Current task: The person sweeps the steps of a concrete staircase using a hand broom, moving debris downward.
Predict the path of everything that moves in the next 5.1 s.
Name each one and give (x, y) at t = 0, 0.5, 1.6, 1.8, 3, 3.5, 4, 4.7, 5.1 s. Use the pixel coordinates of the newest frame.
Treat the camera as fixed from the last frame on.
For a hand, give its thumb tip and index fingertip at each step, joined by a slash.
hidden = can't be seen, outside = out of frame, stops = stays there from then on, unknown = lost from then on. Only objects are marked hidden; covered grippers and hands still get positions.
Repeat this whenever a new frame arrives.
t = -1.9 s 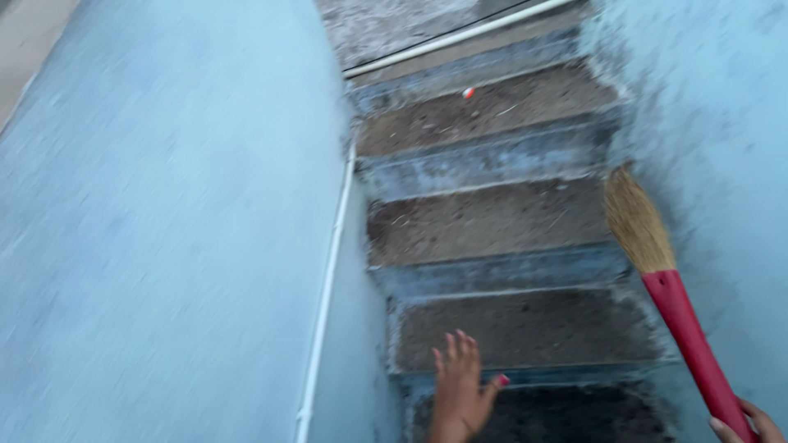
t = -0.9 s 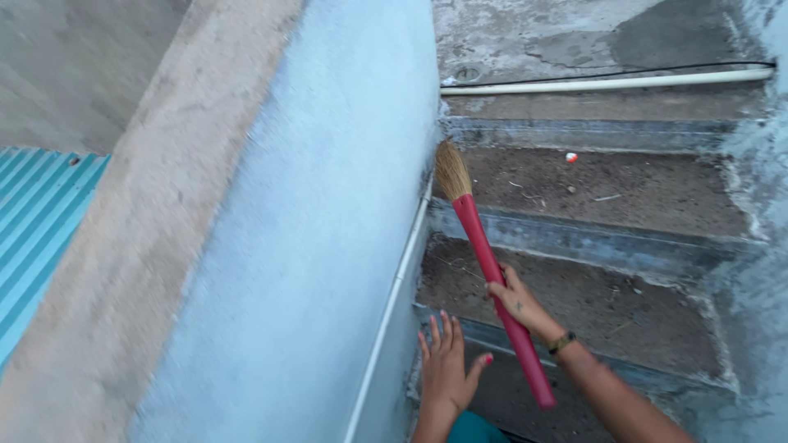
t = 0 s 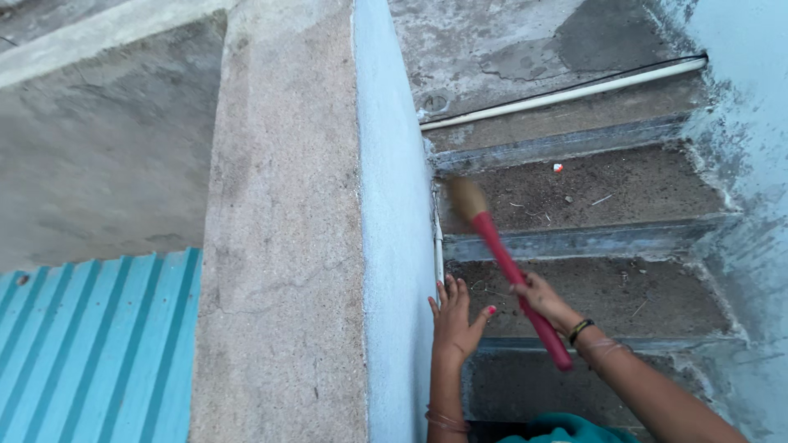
hand broom with red handle: (505, 263) (517, 260) (499, 208) (513, 181) (637, 154) (581, 172) (615, 173) (663, 159) (684, 149)
left hand: (494, 308)/(458, 279) (508, 307)/(472, 276) (518, 310)/(485, 274) (527, 298)/(489, 266) (505, 206)/(484, 176) (573, 245)/(549, 222) (555, 261)/(528, 240) (597, 251)/(567, 224) (623, 245)/(593, 216)
right hand: (511, 288)/(514, 275) (509, 281)/(516, 264) (496, 225)/(499, 215) (516, 192)/(514, 197) (647, 162)/(646, 156) (597, 175)/(591, 172) (618, 188)/(618, 186) (659, 176)/(661, 168) (676, 159)/(675, 158)

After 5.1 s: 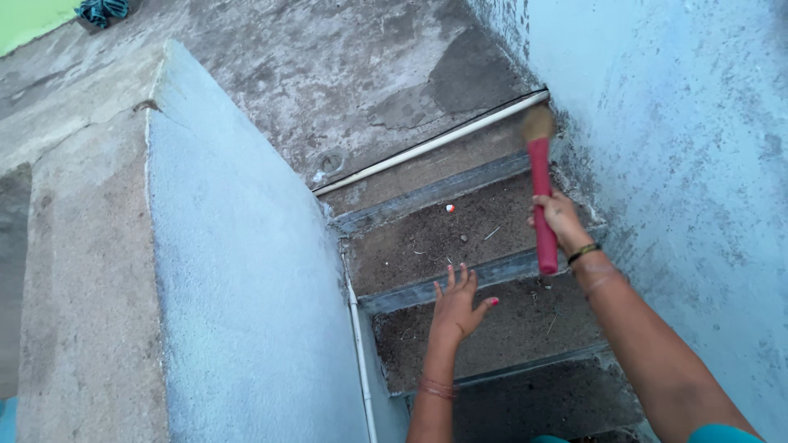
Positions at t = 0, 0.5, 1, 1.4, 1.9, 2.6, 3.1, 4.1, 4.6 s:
hand broom with red handle: (542, 187) (565, 207) (625, 294) (613, 283) (598, 274) (596, 280) (602, 275) (605, 276) (612, 307)
left hand: (496, 302)/(470, 271) (519, 301)/(492, 268) (537, 307)/(510, 272) (548, 306)/(523, 270) (551, 310)/(525, 275) (552, 314)/(525, 279) (547, 315)/(522, 281) (523, 326)/(495, 294) (534, 330)/(507, 297)
right hand: (537, 199)/(538, 195) (568, 228)/(570, 216) (623, 330)/(635, 300) (620, 326)/(626, 285) (607, 310)/(609, 275) (604, 312)/(612, 274) (606, 315)/(612, 277) (614, 315)/(614, 277) (621, 353)/(623, 313)

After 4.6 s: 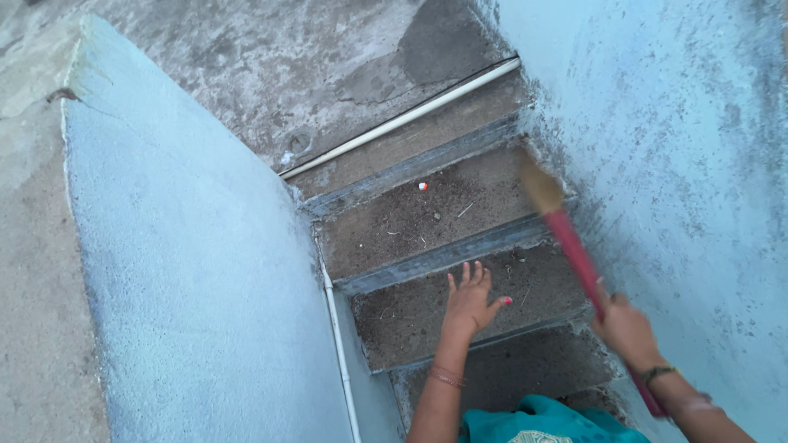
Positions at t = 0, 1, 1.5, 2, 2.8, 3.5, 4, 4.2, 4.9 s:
hand broom with red handle: (587, 273) (575, 302) (541, 306) (528, 310) (574, 249) (557, 253) (551, 263) (578, 250) (563, 274)
left hand: (509, 300)/(484, 268) (524, 302)/(502, 265) (510, 308)/(486, 271) (486, 312)/(459, 279) (479, 309)/(452, 279) (490, 306)/(461, 276) (501, 303)/(472, 272) (502, 302)/(472, 272) (482, 314)/(451, 286)
right hand: (595, 318)/(598, 279) (611, 383)/(617, 338) (581, 375)/(577, 329) (585, 364)/(568, 322) (573, 296)/(582, 259) (568, 294)/(571, 255) (570, 301)/(572, 261) (579, 297)/(587, 258) (577, 327)/(585, 284)

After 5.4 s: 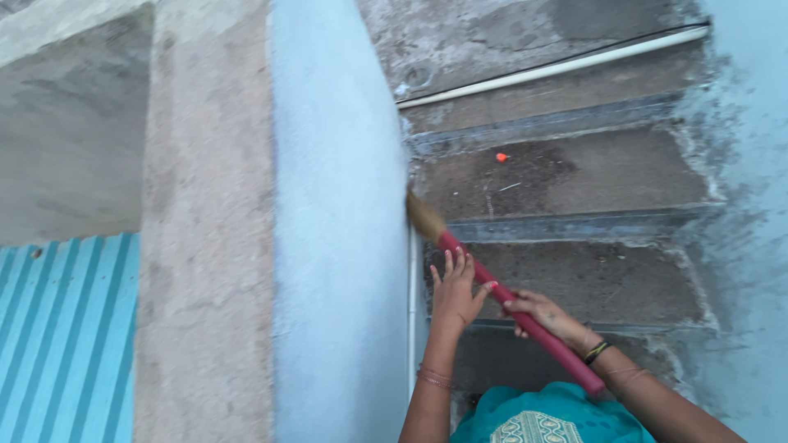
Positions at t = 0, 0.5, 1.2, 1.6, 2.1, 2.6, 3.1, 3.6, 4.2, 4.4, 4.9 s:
hand broom with red handle: (497, 288) (498, 292) (470, 255) (459, 260) (464, 273) (513, 262) (537, 281) (556, 311) (567, 315) (582, 314) (545, 280)
small orange and white cap: (501, 158) (501, 158) (501, 158) (501, 158) (639, 146) (597, 134) stops
left hand: (496, 284)/(467, 254) (454, 297)/(429, 272) (457, 285)/(433, 258) (457, 286)/(432, 260) (456, 288)/(432, 261) (462, 287)/(439, 260) stops
right hand: (514, 302)/(511, 292) (509, 317)/(510, 306) (483, 274)/(486, 265) (465, 276)/(466, 279) (475, 292)/(476, 290) (509, 282)/(515, 272) (533, 301)/(537, 293) (551, 331)/(563, 317) (565, 335)/(573, 324) (581, 352)/(596, 334) (543, 298)/(542, 295)

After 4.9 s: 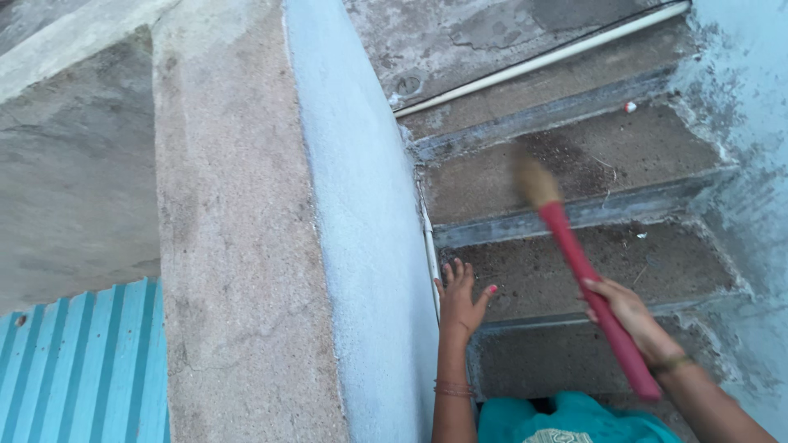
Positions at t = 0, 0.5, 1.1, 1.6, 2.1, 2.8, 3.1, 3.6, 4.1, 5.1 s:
hand broom with red handle: (581, 266) (528, 253) (556, 237) (557, 244) (515, 298) (591, 316) (593, 311) (632, 298) (551, 251) (548, 238)
left hand: (494, 287)/(465, 263) (496, 285)/(467, 261) (489, 286)/(460, 263) (497, 289)/(468, 264) (489, 286)/(461, 262) (486, 287)/(458, 263) (494, 290)/(466, 265) (491, 288)/(463, 264) (493, 286)/(465, 261) (508, 295)/(480, 270)
right hand: (584, 284)/(578, 283) (530, 265)/(527, 265) (563, 250)/(557, 259) (569, 251)/(564, 251) (531, 313)/(530, 306) (606, 337)/(596, 329) (607, 347)/(614, 325) (633, 340)/(645, 320) (548, 272)/(549, 263) (561, 256)/(559, 250)

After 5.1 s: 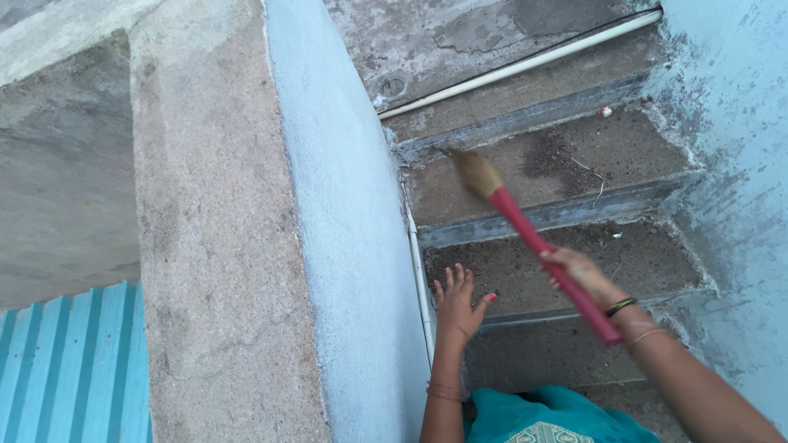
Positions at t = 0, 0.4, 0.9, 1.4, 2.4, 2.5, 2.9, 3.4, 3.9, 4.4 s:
hand broom with red handle: (532, 239) (539, 241) (565, 222) (573, 243) (576, 256) (602, 266) (565, 260) (589, 299) (678, 330) (537, 278)
left hand: (493, 294)/(466, 270) (500, 292)/(470, 266) (511, 286)/(482, 260) (499, 270)/(471, 244) (513, 268)/(486, 241) (513, 268)/(486, 241) (521, 268)/(495, 241) (523, 274)/(499, 247) (526, 276)/(501, 249) (507, 272)/(481, 246)
right hand: (544, 256)/(542, 250) (554, 250)/(552, 245) (575, 236)/(571, 234) (574, 266)/(577, 252) (576, 280)/(580, 267) (599, 290)/(604, 278) (569, 282)/(577, 271) (595, 315)/(601, 302) (671, 344)/(676, 334) (555, 294)/(549, 291)

